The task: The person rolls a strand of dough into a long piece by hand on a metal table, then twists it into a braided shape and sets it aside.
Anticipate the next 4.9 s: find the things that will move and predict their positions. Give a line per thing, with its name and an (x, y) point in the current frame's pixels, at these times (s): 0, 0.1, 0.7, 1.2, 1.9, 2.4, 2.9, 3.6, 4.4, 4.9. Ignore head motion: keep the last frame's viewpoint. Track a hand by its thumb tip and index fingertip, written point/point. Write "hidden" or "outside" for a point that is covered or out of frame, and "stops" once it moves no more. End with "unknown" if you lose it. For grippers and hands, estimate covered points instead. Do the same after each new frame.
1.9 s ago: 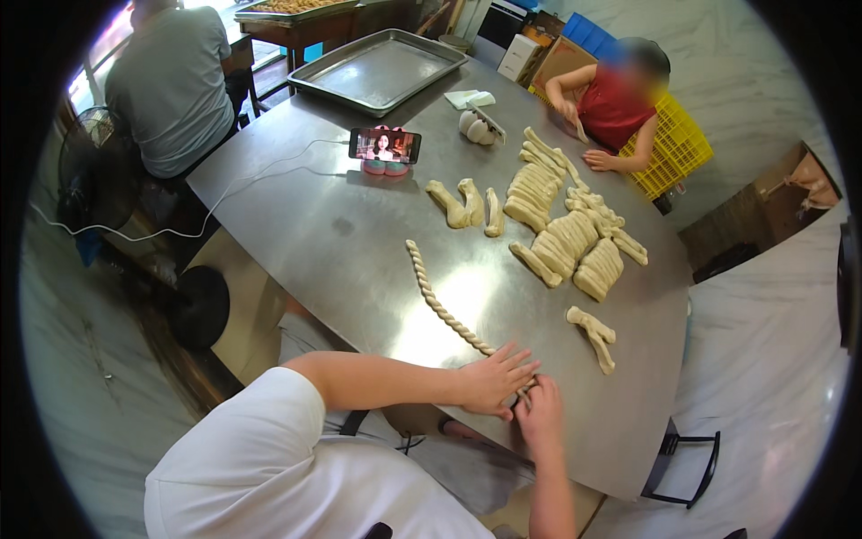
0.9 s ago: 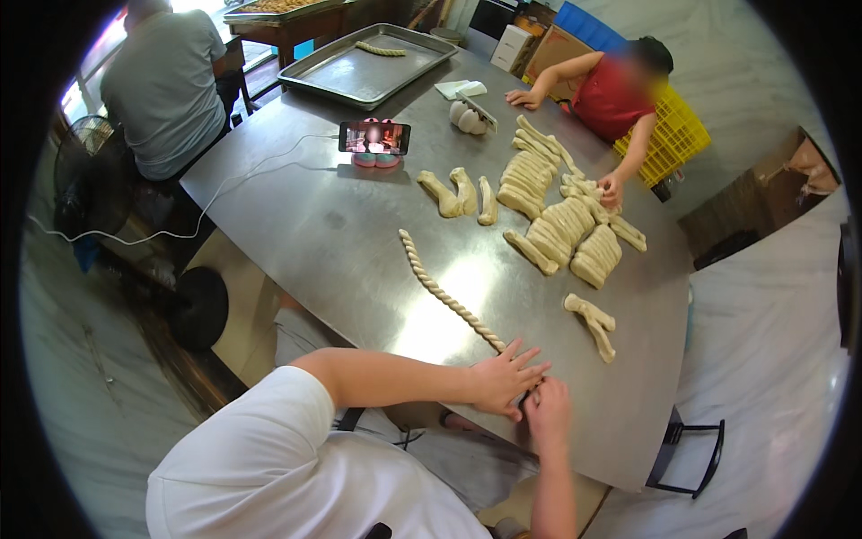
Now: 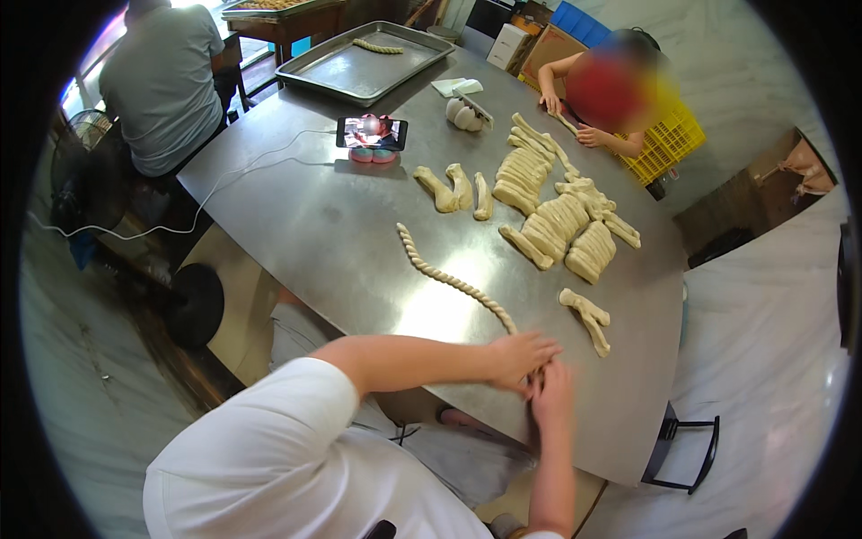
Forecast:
twisted dough rope: (474, 292) (466, 300) (469, 298) (462, 292) (447, 292) (439, 374) (489, 260) (484, 268) (426, 380) (462, 296)
left hand: (529, 398)/(553, 357) (516, 416)/(542, 374) (494, 416)/(524, 380) (362, 210)/(367, 206) (354, 227)/(354, 218) (397, 312)/(395, 307) (366, 247)/(373, 230) (353, 234)/(351, 224) (322, 193)/(320, 189) (320, 267)/(322, 253)
right hand: (539, 373)/(543, 365) (535, 390)/(539, 382) (526, 400)/(528, 384) (559, 388)/(563, 375) (532, 358)/(528, 348) (512, 439)/(513, 438) (519, 424)/(537, 402) (542, 385)/(547, 379) (621, 392)/(616, 400) (566, 399)/(574, 391)

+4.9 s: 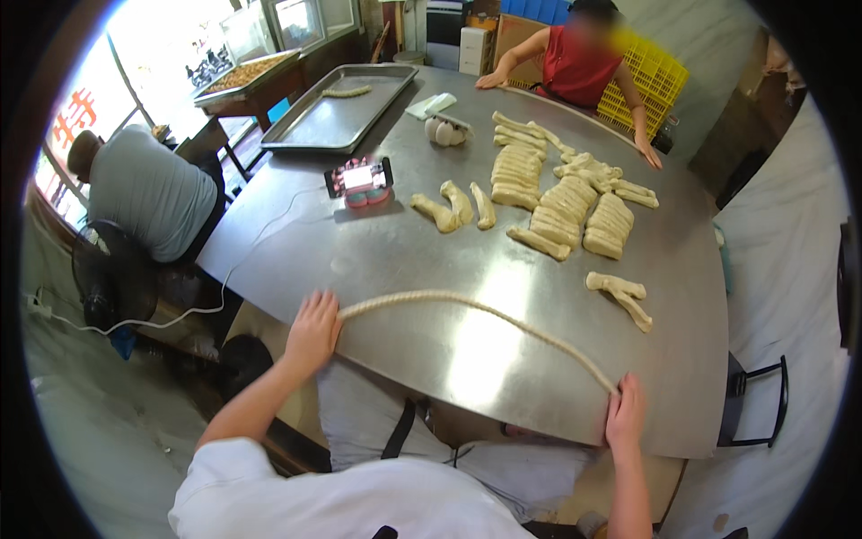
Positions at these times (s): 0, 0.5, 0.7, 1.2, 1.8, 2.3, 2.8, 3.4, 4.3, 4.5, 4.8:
twisted dough rope: (482, 307) (496, 286) (488, 304) (474, 282) (481, 379) (487, 300) (491, 267) (480, 292) (456, 439) (474, 293) (483, 282)
left hand: (340, 315)/(339, 302) (357, 254)/(352, 238) (346, 310)/(344, 296) (388, 269)/(383, 255) (350, 276)/(349, 272) (323, 298)/(316, 281) (340, 257)/(338, 245) (269, 270)/(268, 265) (302, 284)/(303, 278) (258, 268)/(257, 260) (329, 262)/(327, 253)
right hand: (618, 382)/(624, 371) (628, 364)/(647, 349) (616, 389)/(622, 375) (571, 324)/(574, 314) (678, 348)/(672, 345) (630, 379)/(642, 362) (613, 368)/(620, 370) (708, 421)/(710, 419) (774, 343)/(767, 345) (721, 420)/(721, 419) (675, 393)/(681, 392)

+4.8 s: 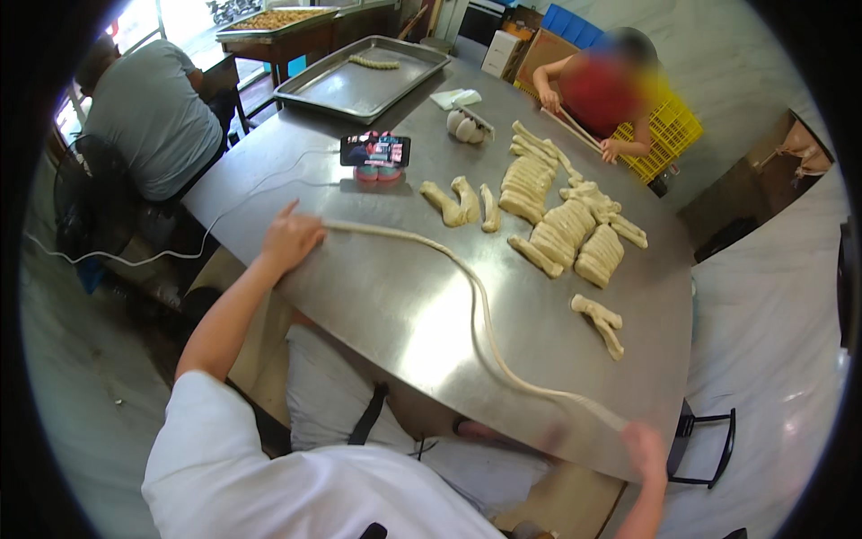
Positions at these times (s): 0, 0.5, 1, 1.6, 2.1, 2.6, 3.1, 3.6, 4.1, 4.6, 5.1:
twisted dough rope: (478, 283) (481, 377) (442, 388) (505, 317) (500, 308) (441, 311) (524, 381) (480, 332) (404, 328) (457, 332) (456, 289)
left hand: (320, 230)/(320, 220) (303, 312)/(304, 305) (289, 195)/(286, 197) (314, 253)/(314, 247) (323, 267)/(319, 250) (224, 233)/(224, 225) (384, 272)/(386, 264) (471, 278)/(474, 278) (318, 276)/(324, 269) (402, 284)/(405, 280) (373, 258)/(376, 251)
right hand: (634, 419)/(639, 419) (703, 452)/(701, 451) (696, 383)/(692, 387) (642, 427)/(639, 420) (635, 452)/(637, 450) (668, 443)/(665, 449) (517, 288)/(517, 282) (490, 391)/(488, 388) (511, 381)/(514, 371) (468, 430)/(492, 402) (495, 373)/(506, 350)

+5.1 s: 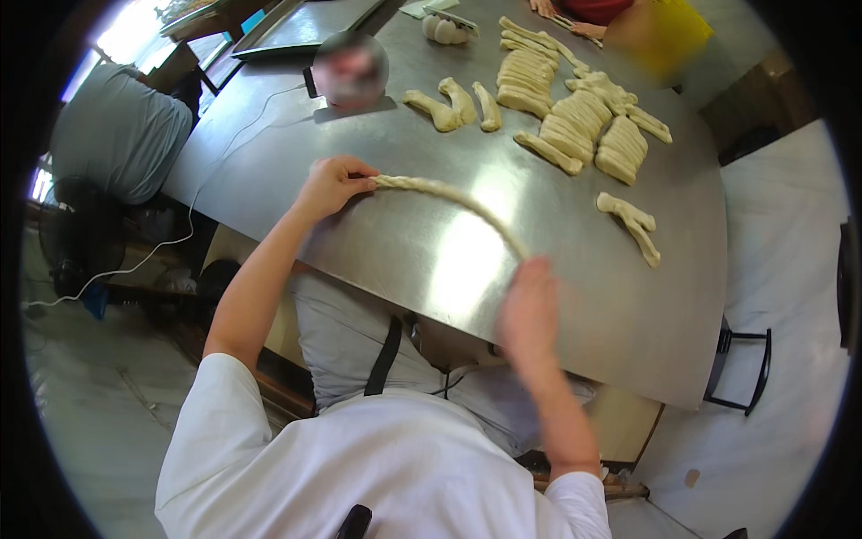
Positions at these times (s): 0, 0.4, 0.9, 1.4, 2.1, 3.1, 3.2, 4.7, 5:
twisted dough rope: (465, 201) (442, 240) (477, 251) (482, 289) (519, 240) (501, 239) (481, 213) (304, 23) (304, 23)
plain dough strip: (642, 241) (642, 241) (642, 241) (642, 241) (642, 241) (642, 241) (642, 241) (636, 237) (564, 267)
left hand: (368, 184)/(371, 176) (372, 193)/(374, 181) (452, 248)/(435, 191) (433, 311)/(435, 279) (506, 259)/(498, 232) (471, 228)/(465, 204) (456, 189)/(453, 165) (604, 225)/(620, 194) (533, 259)/(559, 246)
right hand: (522, 291)/(530, 263) (513, 276)/(521, 267) (475, 272)/(486, 239) (496, 323)/(503, 287) (522, 247)/(519, 229) (525, 226)/(522, 211) (521, 193)/(520, 175) (617, 237)/(625, 239) (557, 277)/(563, 262)

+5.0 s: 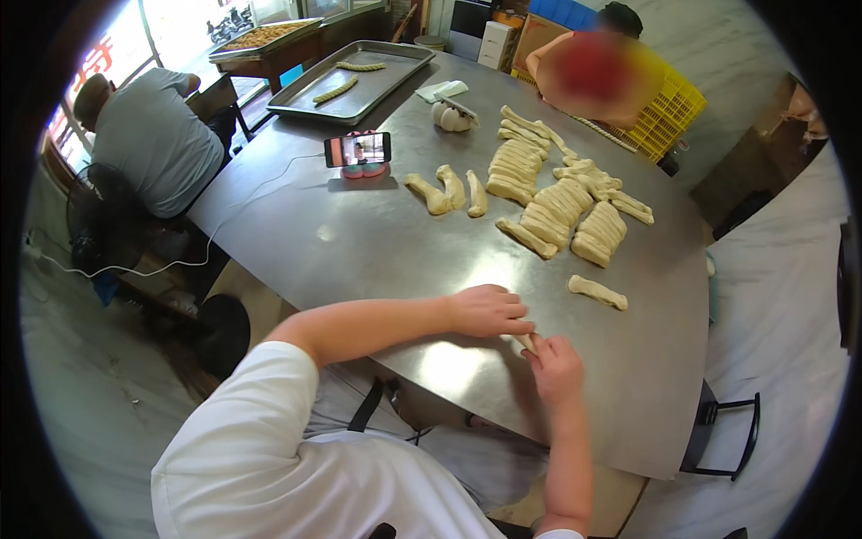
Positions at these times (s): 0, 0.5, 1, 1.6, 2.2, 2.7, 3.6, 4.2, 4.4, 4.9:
plain dough strip: (525, 341) (461, 345) (450, 344) (451, 335) (452, 324) (438, 324) (452, 325) (440, 322) (453, 297) (453, 297)
left hand: (505, 335)/(530, 325) (460, 354)/(467, 336) (418, 332)/(435, 323) (460, 342)/(468, 315) (425, 298)/(425, 267) (386, 295)/(390, 259) (452, 307)/(453, 274) (377, 254)/(374, 224) (364, 245)/(367, 217) (449, 279)/(459, 254)
right hand: (525, 352)/(532, 339) (474, 362)/(483, 347) (512, 380)/(518, 368) (484, 356)/(497, 331) (523, 361)/(539, 334) (532, 383)/(552, 357) (513, 364)/(525, 338) (570, 391)/(583, 368) (587, 376)/(602, 355) (463, 290)/(474, 268)

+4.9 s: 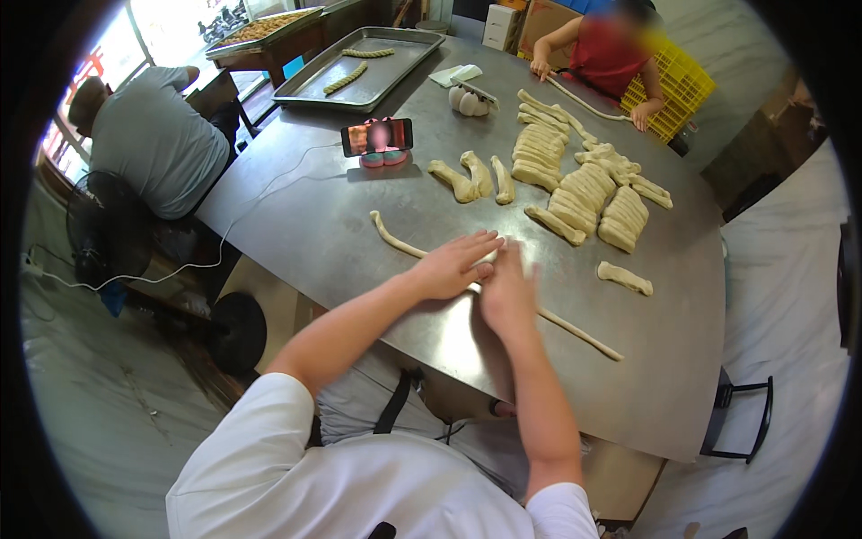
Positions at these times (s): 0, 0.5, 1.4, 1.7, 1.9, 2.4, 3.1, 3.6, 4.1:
plain dough strip: (493, 291) (482, 308) (470, 304) (483, 286) (481, 294) (452, 347) (395, 275) (411, 298) (491, 304)
left hand: (481, 271)/(489, 244) (425, 260)/(419, 230) (350, 227)/(338, 198) (352, 234)/(343, 202) (356, 214)/(344, 185) (349, 286)/(343, 290) (412, 254)/(432, 229) (411, 280)/(424, 277) (431, 267)/(423, 247)
right hand: (495, 281)/(504, 258) (515, 319)/(523, 292) (610, 367)/(622, 346) (611, 375)/(625, 355) (620, 352)/(638, 335) (604, 390)/(600, 394) (540, 353)/(544, 326) (592, 322)/(594, 318) (578, 335)/(578, 314)

